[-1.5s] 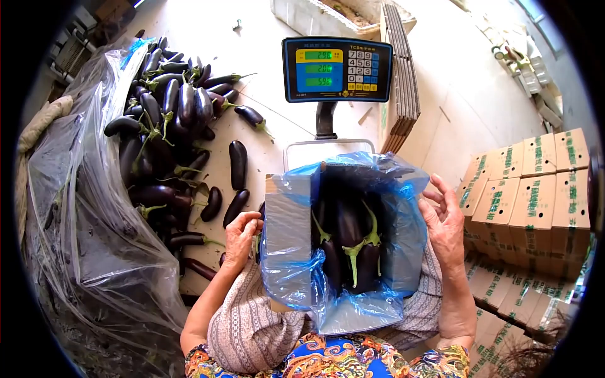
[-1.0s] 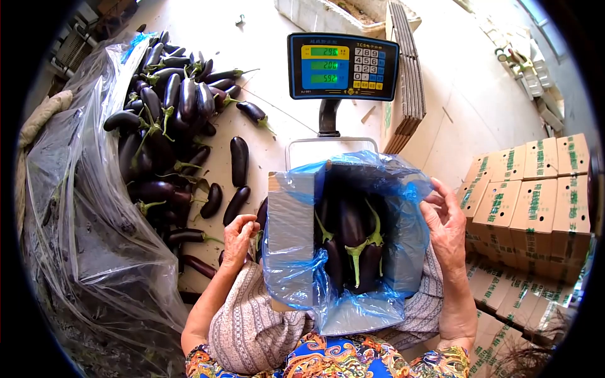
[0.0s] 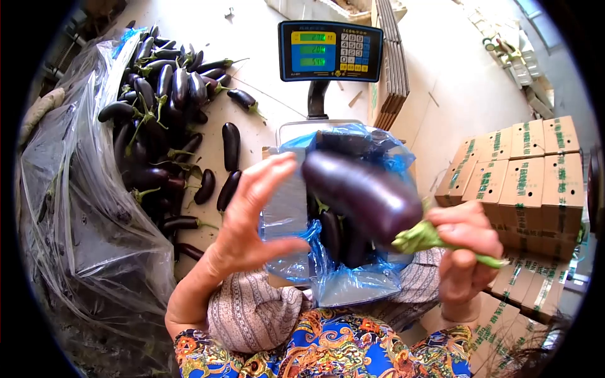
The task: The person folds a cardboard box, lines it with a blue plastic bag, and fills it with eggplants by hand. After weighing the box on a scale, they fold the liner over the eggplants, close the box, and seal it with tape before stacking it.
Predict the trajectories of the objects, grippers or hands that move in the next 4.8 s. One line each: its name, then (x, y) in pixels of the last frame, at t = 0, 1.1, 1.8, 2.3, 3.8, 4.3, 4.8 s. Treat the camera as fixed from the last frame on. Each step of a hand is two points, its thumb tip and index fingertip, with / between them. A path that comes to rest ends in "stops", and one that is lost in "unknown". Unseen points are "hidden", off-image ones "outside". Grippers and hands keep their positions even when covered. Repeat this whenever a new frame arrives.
blue plastic liner bag: (340, 222) (340, 222) (340, 222) (340, 215) (345, 247) (340, 237) (354, 237)
large purple eggplant: (364, 197) (226, 224) (215, 233) (208, 233) stops
left hand: (305, 240)/(295, 161) (230, 226)/(219, 184) (212, 222)/(202, 207) (297, 145)/(291, 110) (369, 260)/(369, 251) (321, 298)/(326, 284) (357, 252)/(363, 247)
right hand: (458, 263)/(445, 231) (334, 215)/(332, 203) (347, 233)/(360, 213) (351, 229)/(366, 208) (378, 255)/(365, 248) (394, 278)/(393, 268) (390, 238)/(378, 239)

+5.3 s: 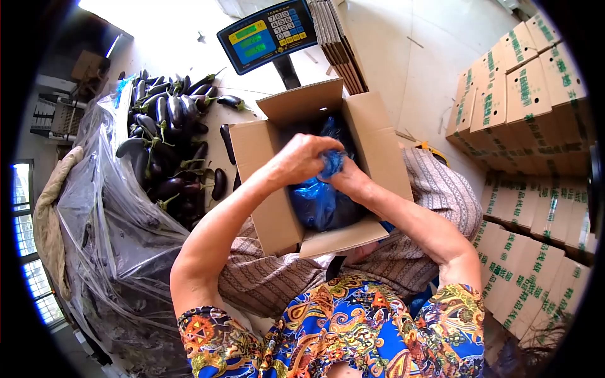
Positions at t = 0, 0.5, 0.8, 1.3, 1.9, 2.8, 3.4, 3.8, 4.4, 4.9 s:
cardboard box: (320, 172) (320, 172) (320, 172) (320, 172) (323, 172) (300, 149) (292, 141) (284, 134) (289, 142) (313, 161)
blue plastic liner bag: (321, 184) (327, 177) (322, 172) (326, 171) (324, 172) (324, 172) (324, 172) (324, 172) (305, 156) (307, 164)
left hand: (317, 162)/(342, 145) (294, 175)/(299, 167) (347, 190)/(346, 186) (333, 236)/(338, 232) (256, 155)/(253, 150) (241, 144)/(248, 150) (247, 137)/(253, 147) (225, 120)/(208, 100) (260, 95)/(255, 65) (289, 141)/(299, 128)
right hand: (314, 176)/(315, 164) (350, 170)/(344, 163) (320, 152)/(311, 148) (324, 206)/(328, 204) (381, 144)/(383, 128) (379, 133)/(372, 124) (373, 131)/(367, 123) (374, 97)/(380, 77) (320, 179)/(303, 139) (309, 170)/(306, 164)

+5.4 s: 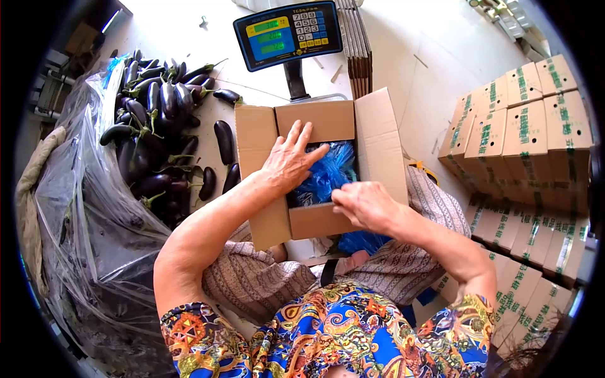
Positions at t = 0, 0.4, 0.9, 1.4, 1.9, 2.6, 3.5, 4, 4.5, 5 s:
cardboard box: (321, 172) (319, 171) (308, 173) (327, 170) (317, 169) (323, 168) (314, 172) (316, 173) (322, 171) (325, 169)
yellow tape dispenser with tape roll: (423, 170) (423, 170) (423, 170) (423, 170) (423, 170) (423, 170) (419, 184) (430, 180) (393, 133) (321, 154)
left hand: (303, 172)/(325, 147) (320, 199)/(324, 154) (312, 185)/(319, 146) (313, 109)/(289, 83) (336, 136)/(326, 103) (328, 125)/(321, 98) (323, 110)/(320, 100) (323, 110)/(320, 100) (323, 111)/(318, 103) (317, 103)/(314, 92)
right hand: (338, 214)/(343, 203) (353, 175)/(361, 145) (313, 199)/(322, 161) (329, 193)/(323, 165) (345, 180)/(341, 156) (462, 156)/(458, 147) (429, 185)/(430, 176) (428, 187)/(434, 177) (388, 162)/(394, 126) (334, 172)/(328, 135)

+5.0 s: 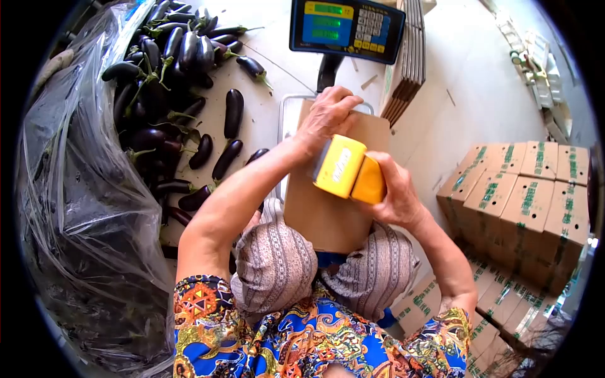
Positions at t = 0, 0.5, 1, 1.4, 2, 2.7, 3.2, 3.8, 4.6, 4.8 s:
yellow tape dispenser with tape roll: (350, 172) (351, 174) (348, 173) (343, 171) (324, 161) (339, 177) (334, 177) (339, 176) (378, 184) (402, 193)
left hand: (357, 112)/(357, 99) (316, 156)/(329, 156) (308, 142)/(320, 153) (305, 146)/(313, 156) (291, 136)/(290, 141) (244, 153)/(245, 162) (289, 159)/(286, 158) (289, 137)/(288, 129) (363, 131)/(365, 110) (362, 130)/(364, 110)
right hand: (357, 195)/(367, 156) (355, 199)/(364, 160) (353, 199)/(363, 159) (351, 197)/(358, 157) (342, 190)/(343, 148) (366, 204)/(368, 164) (366, 201)/(362, 163) (370, 201)/(366, 164) (400, 208)/(400, 176) (416, 210)/(419, 183)

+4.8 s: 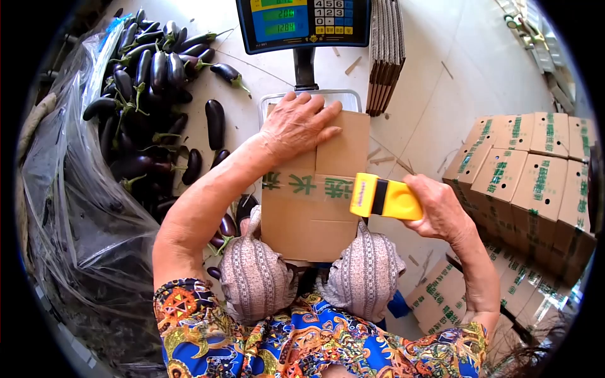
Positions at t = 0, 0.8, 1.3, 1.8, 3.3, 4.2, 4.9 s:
cardboard box: (314, 184) (319, 184) (296, 170) (281, 167) (299, 168) (286, 166) (287, 164)
yellow tape dispenser with tape roll: (385, 198) (388, 202) (299, 173) (300, 176) (299, 169) (388, 204) (340, 172)
left hand: (335, 129)/(334, 105) (280, 168)/(293, 165) (246, 135)/(259, 125) (242, 134)/(234, 121) (269, 123)/(271, 103) (254, 113)/(246, 109) (254, 110)/(249, 108)
right hand: (407, 213)/(407, 183) (391, 213)/(398, 193) (327, 194)/(334, 167) (323, 201)/(333, 169) (329, 194)/(338, 163) (388, 215)/(403, 199) (345, 182)/(344, 171)

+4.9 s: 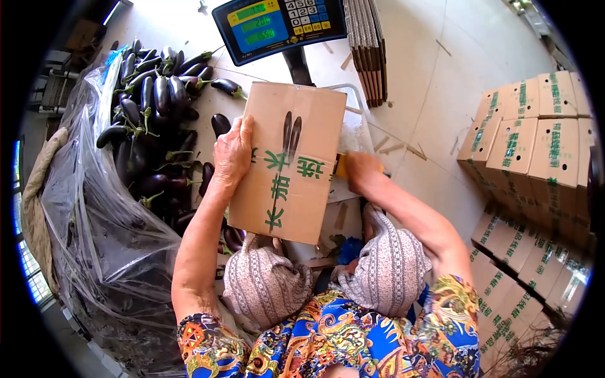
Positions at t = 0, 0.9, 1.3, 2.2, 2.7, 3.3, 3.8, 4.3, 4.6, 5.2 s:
cardboard box: (286, 163) (348, 180) (302, 195) (334, 174) (334, 174) (334, 174) (334, 174) (334, 174) (334, 174) (329, 174)
yellow tape dispenser with tape roll: (348, 166) (415, 147) (350, 167) (369, 175) (334, 178) (334, 183) (325, 177) (331, 177) (333, 176) (336, 177)
left hand: (248, 116)/(246, 115) (320, 154)/(319, 128) (254, 189)/(269, 193) (285, 143)/(330, 154) (284, 158)/(299, 168) (194, 166)/(199, 174) (226, 166)/(231, 172) (267, 163)/(267, 167) (273, 169)/(267, 164) (268, 141)/(270, 131)
right hand: (354, 175)/(352, 164) (423, 135)/(412, 133) (358, 158)/(351, 150) (365, 212)/(383, 159) (334, 210)/(346, 163) (350, 208)/(353, 166) (338, 200)/(340, 161) stops

